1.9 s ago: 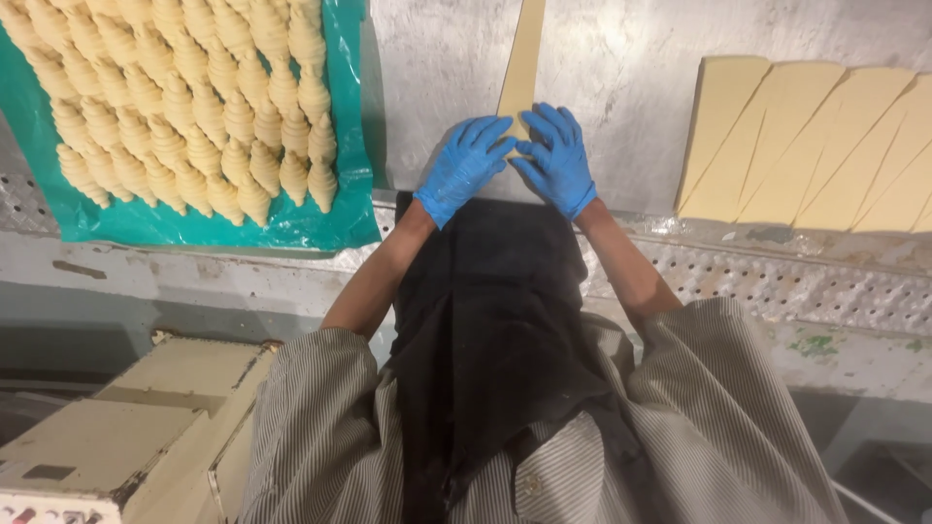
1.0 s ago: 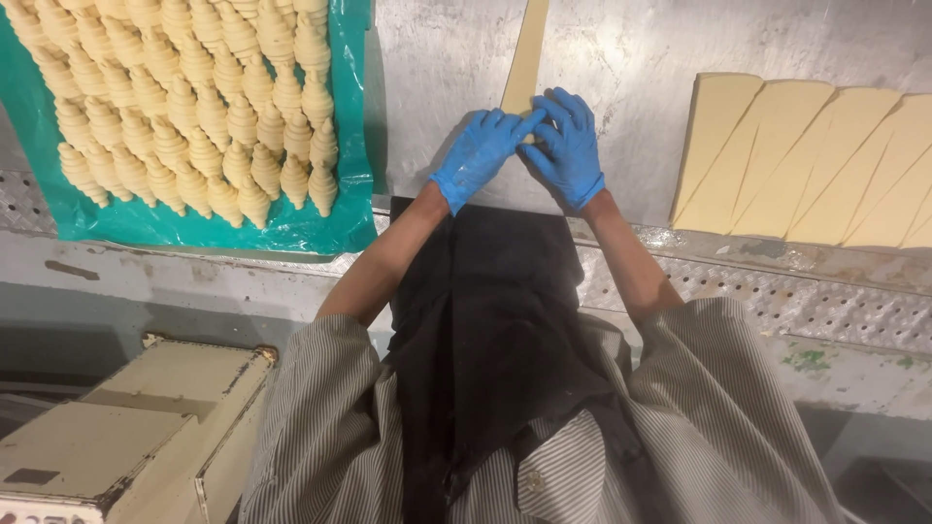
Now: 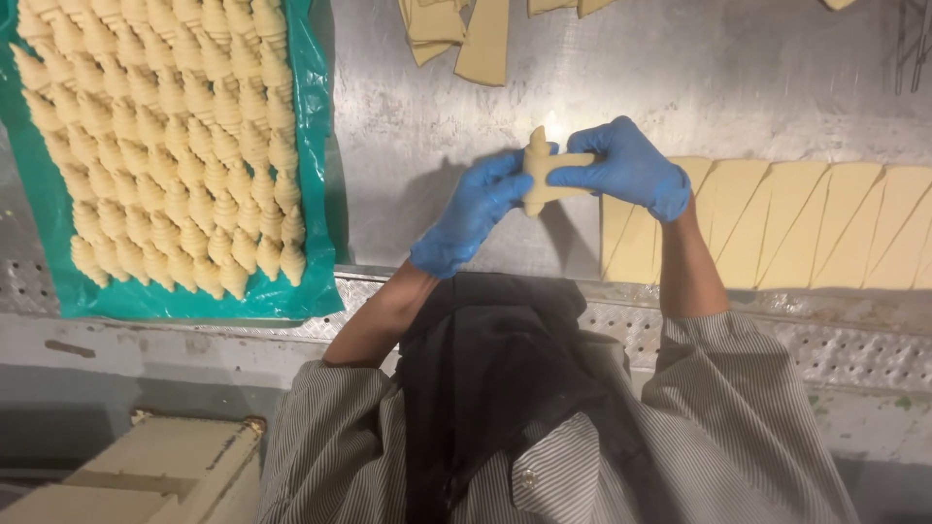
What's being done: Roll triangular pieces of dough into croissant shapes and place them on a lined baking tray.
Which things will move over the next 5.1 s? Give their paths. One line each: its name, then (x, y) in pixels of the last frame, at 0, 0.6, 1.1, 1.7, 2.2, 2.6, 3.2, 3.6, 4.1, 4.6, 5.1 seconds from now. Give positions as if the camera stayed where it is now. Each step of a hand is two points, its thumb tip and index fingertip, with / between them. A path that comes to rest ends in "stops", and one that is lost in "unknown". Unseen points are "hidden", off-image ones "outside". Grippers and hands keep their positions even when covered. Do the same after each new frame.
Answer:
croissant dough piece: (539, 172) (574, 200) (571, 201) (571, 195) (573, 195) (567, 195) (566, 192) (561, 193) (563, 191) (562, 188) (388, 256)
left hand: (527, 178)/(539, 153) (566, 211)/(581, 181) (562, 214)/(577, 182) (560, 204)/(578, 177) (560, 203)/(576, 172) (563, 207)/(576, 169) (557, 203)/(571, 170) (560, 204)/(573, 173) (563, 206)/(570, 170) (550, 199)/(560, 171) (403, 266)/(373, 249)
right hand: (552, 174)/(567, 175) (592, 209)/(607, 202) (591, 209)/(603, 202) (589, 204)/(604, 199) (593, 203)/(606, 195) (585, 200)/(597, 195) (576, 200)/(587, 194) (584, 190)/(595, 189) (582, 181)/(589, 185) (585, 165)/(589, 159) (506, 172)/(503, 130)

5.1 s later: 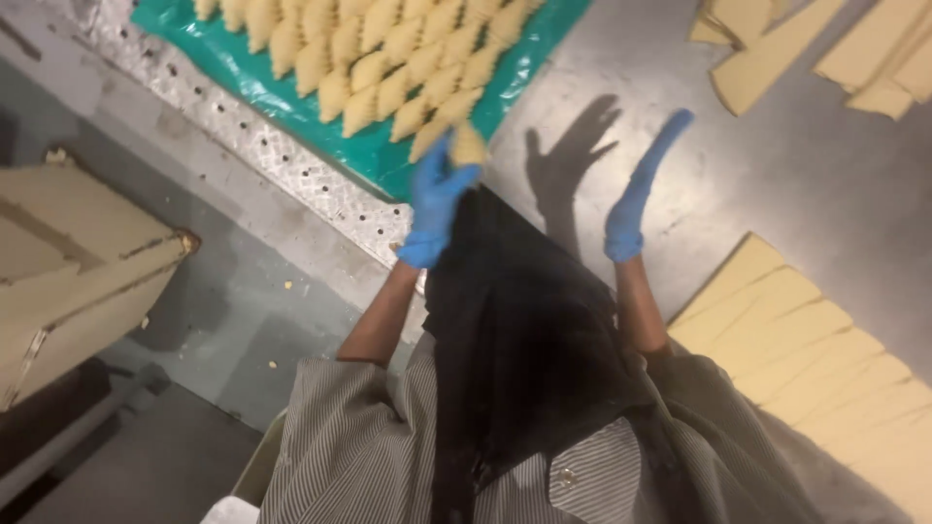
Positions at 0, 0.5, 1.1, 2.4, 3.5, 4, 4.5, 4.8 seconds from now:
croissant dough piece: (466, 146) (352, 115) (303, 109) stops
croissant dough piece: (772, 55) (772, 55) (699, 27) (554, 189) (592, 154) (595, 142) (565, 151) (565, 151)
left hand: (474, 165)/(455, 128) (363, 130)/(336, 100) (495, 165)/(491, 126) (497, 226)/(503, 221) (523, 252)/(554, 220) (533, 253)/(559, 212) (518, 230)/(520, 156) (502, 241)/(520, 166)
right hand: (642, 150)/(668, 108) (710, 178)/(766, 169) (634, 83)/(671, 52) (570, 172)/(554, 162) unknown

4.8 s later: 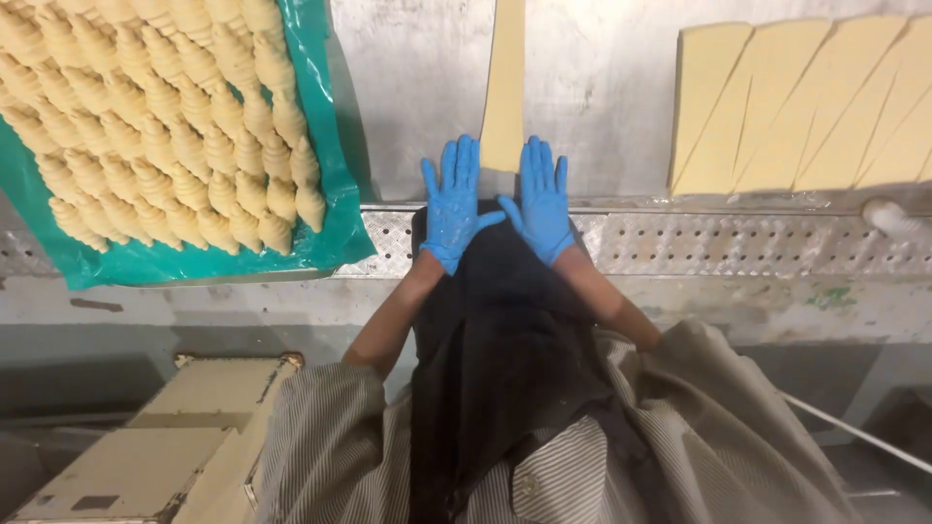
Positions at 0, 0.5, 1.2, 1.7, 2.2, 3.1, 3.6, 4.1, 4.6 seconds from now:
croissant dough piece: (504, 95) (504, 98) (501, 106) (497, 105) (499, 96) (490, 105) (490, 99) (488, 105) (510, 103)
left hand: (507, 216)/(471, 144) (498, 235)/(496, 168) (494, 228)/(500, 165) (505, 242)/(491, 157) (510, 226)/(491, 146) (479, 152)/(482, 125) (475, 150)/(484, 124) (479, 135)/(483, 92) (475, 126)/(486, 94)
right hand: (501, 191)/(529, 141) (499, 214)/(516, 167) (491, 210)/(500, 167) (495, 201)/(498, 161) (495, 195)/(493, 153) (484, 160)/(488, 144) (482, 153)/(487, 135) (485, 138)/(502, 80) (493, 136)/(490, 98)

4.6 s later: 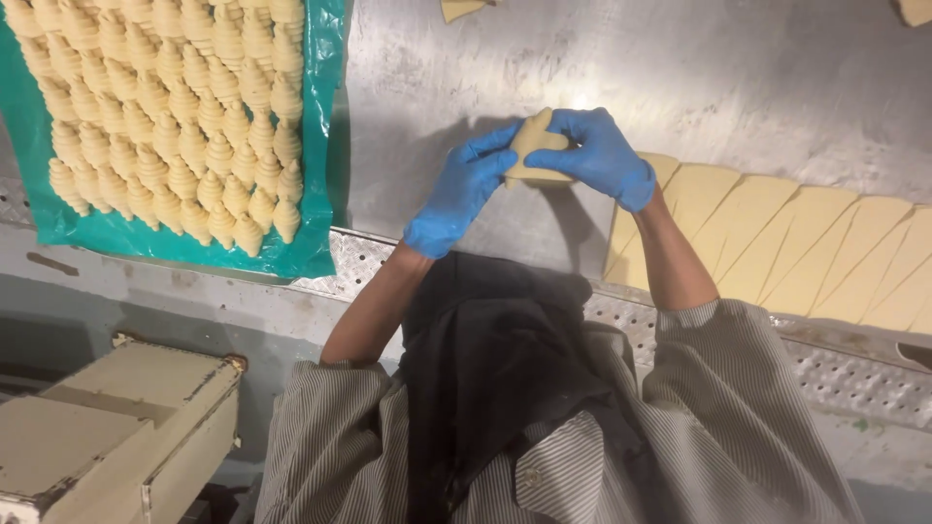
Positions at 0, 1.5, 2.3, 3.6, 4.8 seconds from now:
croissant dough piece: (533, 147) (542, 200) stops
left hand: (512, 152)/(523, 129) (537, 209)/(553, 183) (539, 215)/(557, 192) (538, 211)/(558, 186) (543, 214)/(564, 177)
right hand: (527, 162)/(526, 132) (558, 212)/(578, 208) (562, 214)/(578, 209) (569, 212)/(582, 209) (575, 204)/(588, 201)

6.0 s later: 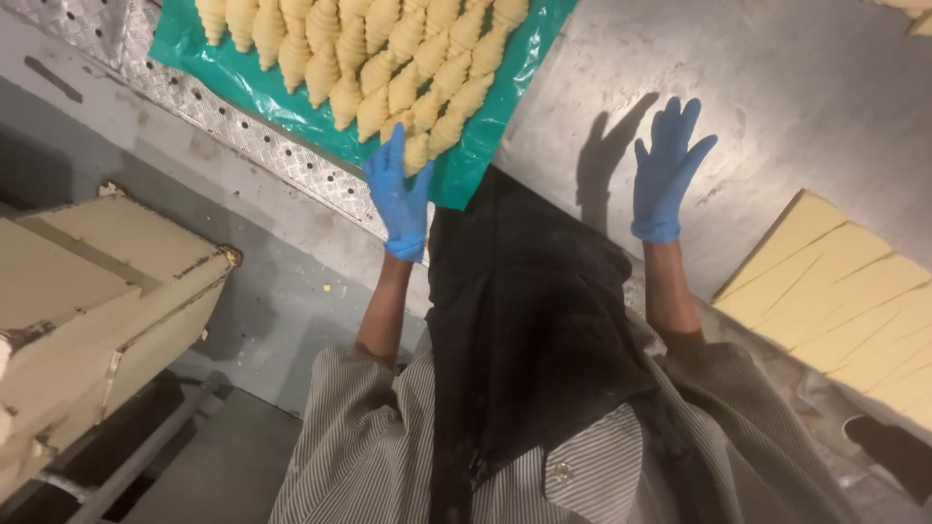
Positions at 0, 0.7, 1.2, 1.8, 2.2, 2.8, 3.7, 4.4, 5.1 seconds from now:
left hand: (432, 167)/(399, 128) (452, 152)/(419, 123) (713, 117)/(712, 61) (880, 365)/outside outside/(862, 523) outside (830, 421)/(856, 419) (635, 269)/(644, 238) outside
right hand: (713, 143)/(695, 99) (838, 211)/(837, 209) outside outside outside outside outside outside outside

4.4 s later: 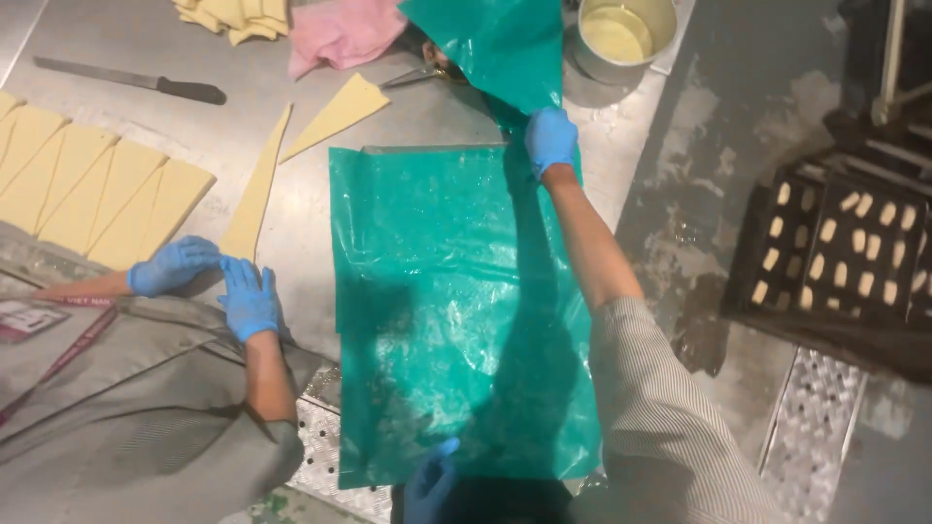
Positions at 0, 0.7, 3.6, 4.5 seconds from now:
green plastic sheet: (492, 44) (504, 156) (481, 424) outside
left hand: (257, 320)/(265, 289) (507, 403)/(476, 370) (622, 469)/(638, 439) outside
right hand: (530, 119)/(536, 116) (584, 133)/(581, 140) (756, 365)/(736, 316) outside

